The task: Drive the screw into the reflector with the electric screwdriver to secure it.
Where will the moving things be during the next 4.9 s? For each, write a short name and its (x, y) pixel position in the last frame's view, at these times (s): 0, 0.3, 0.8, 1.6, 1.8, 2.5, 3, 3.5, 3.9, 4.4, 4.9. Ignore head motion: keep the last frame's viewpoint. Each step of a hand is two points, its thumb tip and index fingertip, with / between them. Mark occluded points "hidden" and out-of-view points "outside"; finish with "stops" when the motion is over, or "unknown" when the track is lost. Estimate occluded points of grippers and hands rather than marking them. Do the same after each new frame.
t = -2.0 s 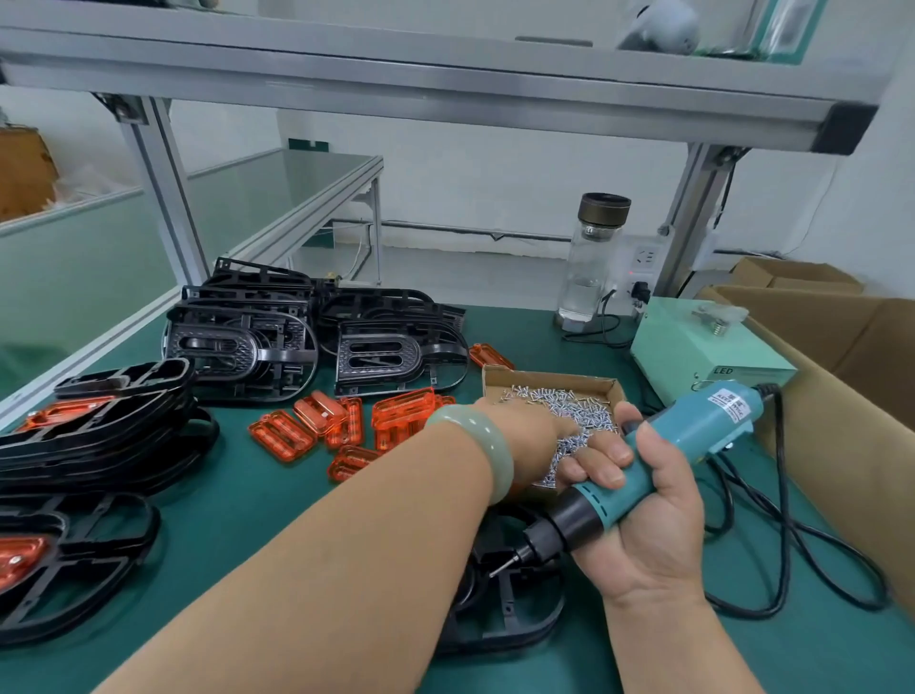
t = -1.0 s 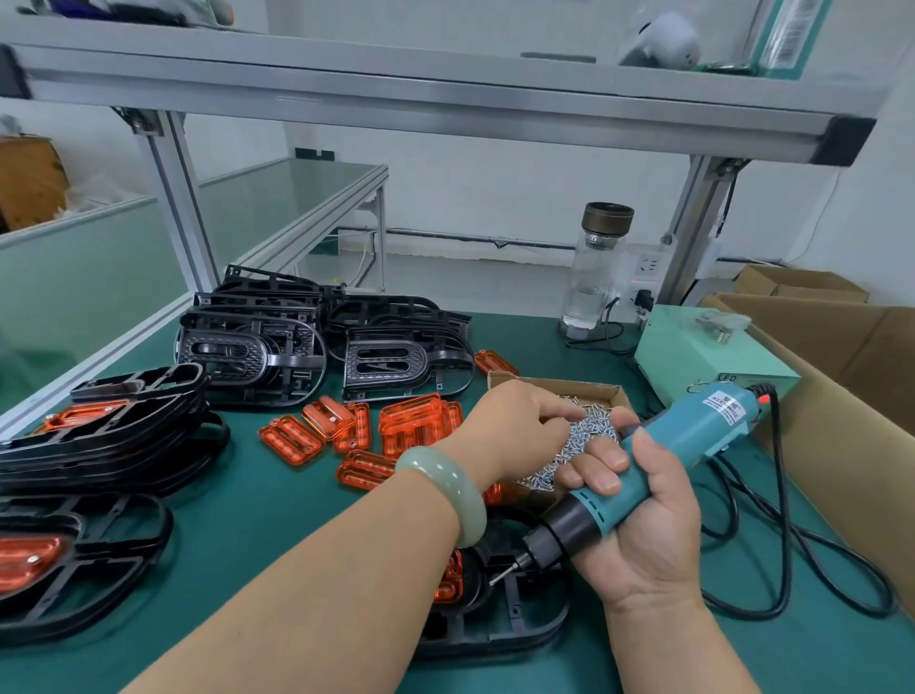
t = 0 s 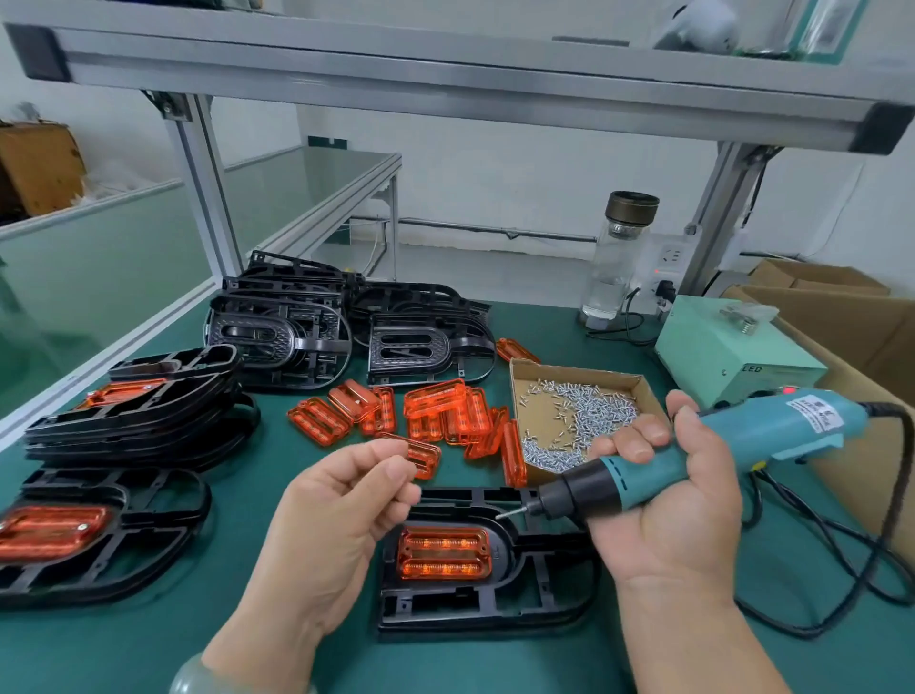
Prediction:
teal electric screwdriver: (689, 458) (661, 472) (644, 475) (659, 467) (665, 465) (669, 461) (677, 463) (688, 463) (698, 399) (636, 392) (620, 387)
small silver screw: hidden hidden (462, 493) (477, 497) (480, 498) (485, 501) (494, 501) (492, 500) (493, 495) (483, 539) (481, 547)
left hand: (403, 471)/(414, 452) (443, 487)/(459, 492) (443, 486)/(467, 492) (469, 493)/(489, 499) (466, 488)/(486, 504) (472, 487)/(487, 519) (487, 501)/(493, 507) (450, 503)/(453, 485) (473, 535)/(475, 535) stops
right hand: (668, 407)/(678, 404) (652, 414)/(657, 419) (661, 419)/(652, 423) (650, 415)/(654, 411) (654, 415)/(659, 410) (656, 420)/(662, 404) (663, 418)/(668, 405) (674, 410)/(686, 404) (642, 361)/(660, 354) (568, 387)/(580, 369) (543, 392)/(555, 370)

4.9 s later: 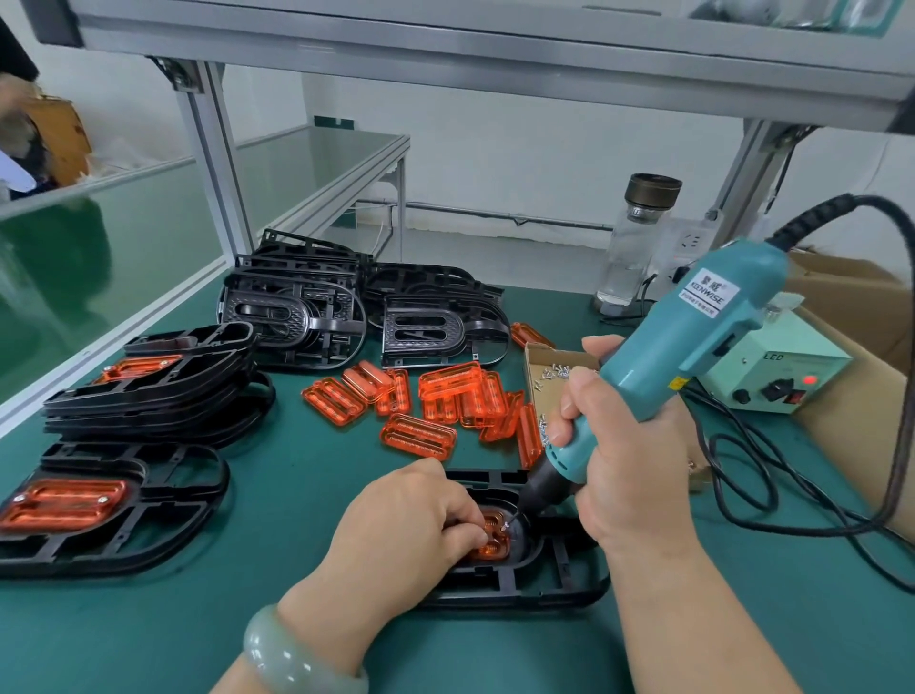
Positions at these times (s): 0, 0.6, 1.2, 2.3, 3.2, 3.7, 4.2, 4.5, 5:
teal electric screwdriver: (650, 369) (607, 349) (614, 358) (680, 368) (694, 418) (687, 417) (689, 417) (688, 417) (687, 425)
left hand: (495, 520)/(496, 520) (493, 520)/(497, 512) (495, 519)/(492, 513) (495, 519)/(492, 516) (555, 395)/(564, 385) (548, 414)/(554, 410) (569, 379)/(587, 380) (492, 389)/(509, 406) (475, 452)/(483, 430)
right hand: (570, 373)/(583, 351) (518, 384)/(520, 335) (523, 397)/(524, 356) (572, 396)/(573, 348) (653, 392)/(659, 377) (640, 394)/(644, 376) (641, 394)/(645, 377) (642, 392)/(651, 379) (669, 384)/(677, 378)

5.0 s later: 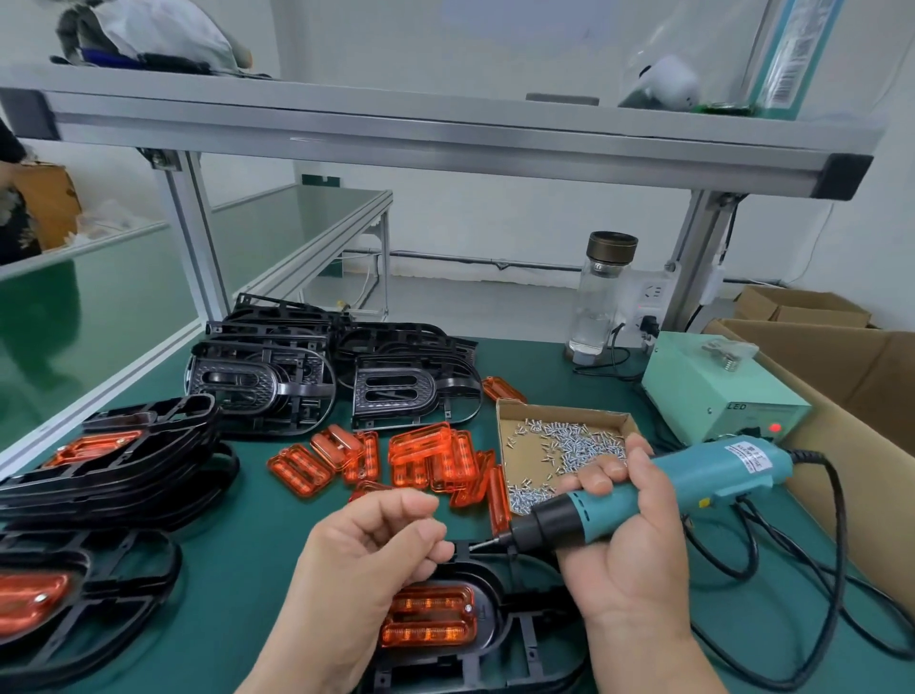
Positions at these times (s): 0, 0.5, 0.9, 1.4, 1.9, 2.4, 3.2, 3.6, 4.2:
teal electric screwdriver: (646, 489) (642, 491) (638, 486) (639, 486) (640, 487) (646, 484) (657, 487) (661, 486) (629, 476)
black base with orange reflector: (475, 624) (475, 624) (475, 624) (475, 624) (475, 624) (475, 624) (475, 624) (475, 624) (493, 634)
small silver screw: hidden hidden (467, 530) (465, 531) (468, 534) (467, 531) (462, 535) (471, 539) (443, 593)
left hand: (436, 526)/(442, 504) (449, 534)/(469, 542) (464, 534)/(480, 549) (462, 526)/(477, 547) (464, 535)/(482, 549) (458, 519)/(472, 545) (466, 549)/(466, 514) (386, 594)/(396, 573) (441, 652)/(441, 593)
right hand: (625, 447)/(634, 440) (642, 439)/(639, 436) (634, 436)/(633, 431) (630, 438)/(632, 432) (626, 437)/(632, 429) (622, 439)/(634, 432) (639, 439)/(642, 430) (640, 441)/(647, 430) (570, 444)/(584, 430)

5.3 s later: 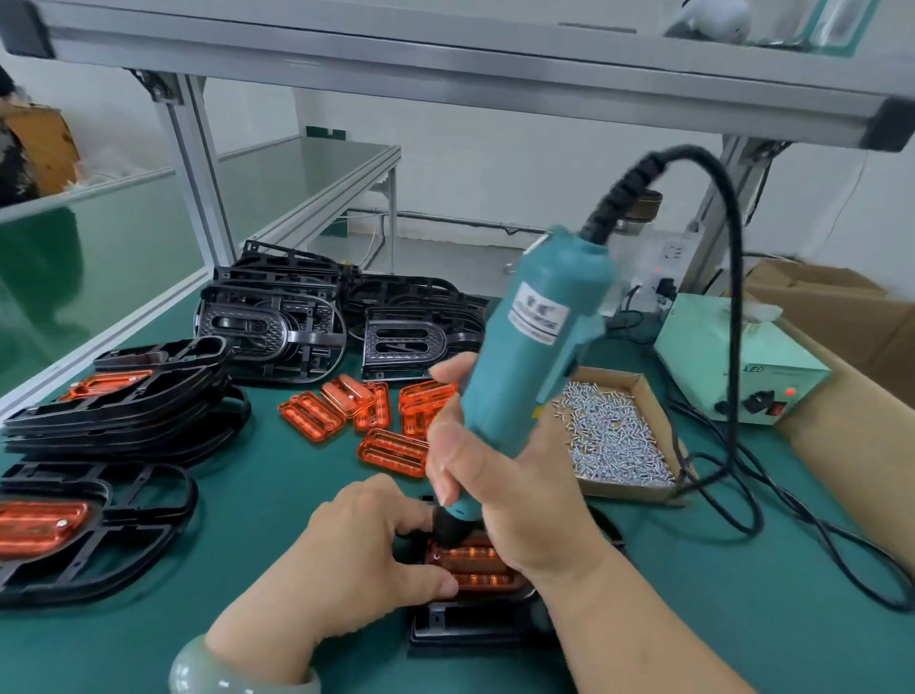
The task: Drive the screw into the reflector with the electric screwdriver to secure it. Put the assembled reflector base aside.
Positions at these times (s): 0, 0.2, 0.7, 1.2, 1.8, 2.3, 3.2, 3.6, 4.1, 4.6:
teal electric screwdriver: (515, 372) (509, 364) (492, 373) (492, 385) (548, 390) (691, 403) (696, 464) (679, 468) (669, 468) (663, 464)
black base with orange reflector: (493, 584) (492, 587) (491, 586) (490, 588) (490, 584) (508, 576) (422, 580) (180, 538) (84, 525) (90, 496)
left hand: (470, 586)/(470, 552) (468, 583)/(467, 548) (467, 579)/(447, 543) (468, 581)/(459, 545) (468, 585)/(461, 548) (464, 582)/(464, 541) (415, 499)/(424, 479) (189, 480)/(229, 438) (79, 488)/(112, 450) (136, 449)/(182, 401)
right hand: (428, 427)/(433, 374) (420, 410)/(424, 355) (417, 447)/(416, 422) (411, 453)/(415, 428) (449, 426)/(453, 386) (620, 395)/(626, 371) (713, 442)/(687, 403) (691, 446)/(667, 411) (677, 446)/(652, 407) (645, 426)/(645, 413)

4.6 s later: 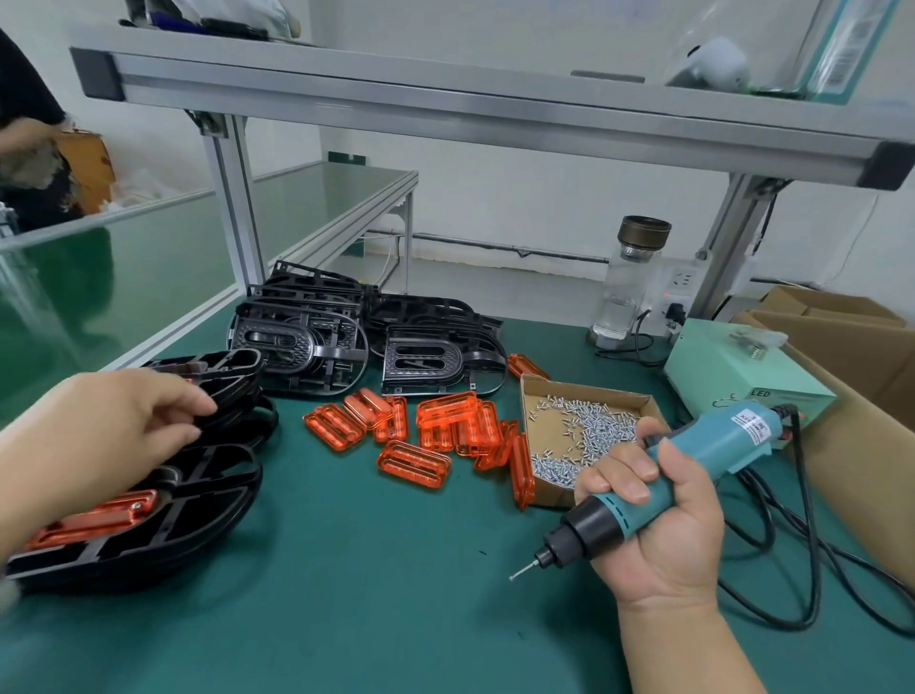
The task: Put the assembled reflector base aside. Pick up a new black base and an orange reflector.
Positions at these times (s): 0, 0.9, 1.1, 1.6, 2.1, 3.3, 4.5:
teal electric screwdriver: (669, 478) (655, 464) (650, 457) (650, 452) (659, 461) (712, 487) (679, 483)
black plastic base: (443, 363) (443, 363) (443, 363) (454, 360) (472, 328) (477, 571) (475, 557)
orange reflector: (413, 464) (413, 464) (413, 464) (413, 464) (413, 464) (413, 464) (429, 447)
left hand: (176, 451)/(223, 406) (412, 380)/(418, 369) (431, 363)/(426, 319) (442, 395)/(431, 305) (448, 343)/(430, 317) (444, 655)/(440, 636) (411, 436)/(416, 434)
right hand: (652, 442)/(652, 429) (639, 437)/(634, 420) (635, 428)/(628, 414) (639, 431)/(622, 410) (637, 429)/(637, 415) (720, 455)/(701, 429) (690, 458)/(668, 426)

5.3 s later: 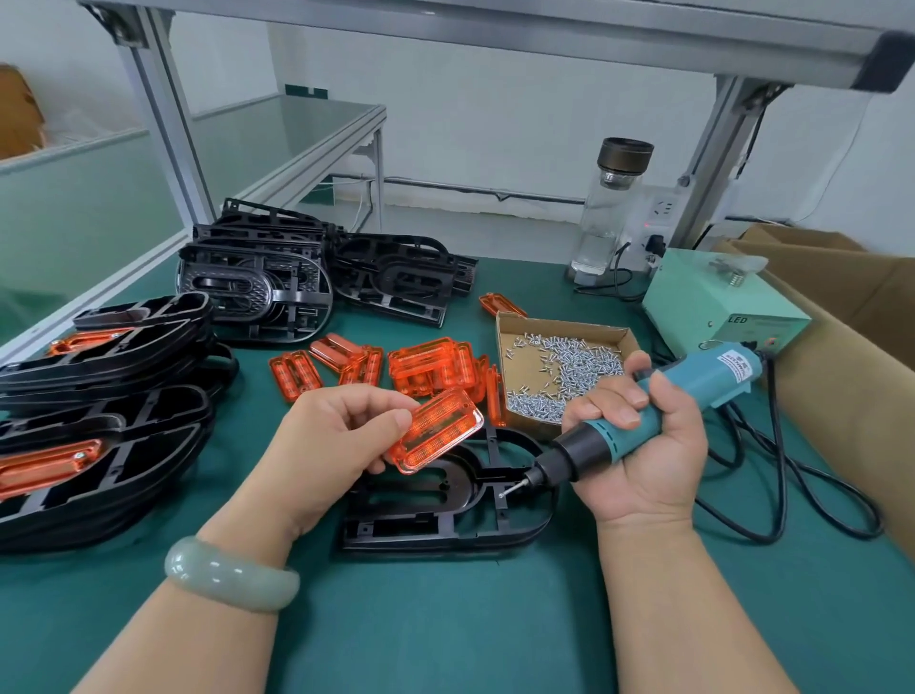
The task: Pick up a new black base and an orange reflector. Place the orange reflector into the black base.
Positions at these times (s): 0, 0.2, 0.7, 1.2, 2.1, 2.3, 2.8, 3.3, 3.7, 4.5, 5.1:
orange reflector: (433, 431) (415, 409) (427, 400) (391, 502) (386, 453) (399, 442) (413, 457) (422, 467) (417, 479) (437, 480) (430, 479)
left hand: (404, 415)/(422, 405) (392, 434)/(411, 360) (375, 412)/(390, 395) (421, 438)/(411, 441) (393, 450)/(376, 444) (405, 435)/(397, 424) (395, 455)/(393, 429) (405, 461)/(398, 441) (399, 474)/(386, 450) (428, 474)/(425, 477) (399, 466)/(408, 447)

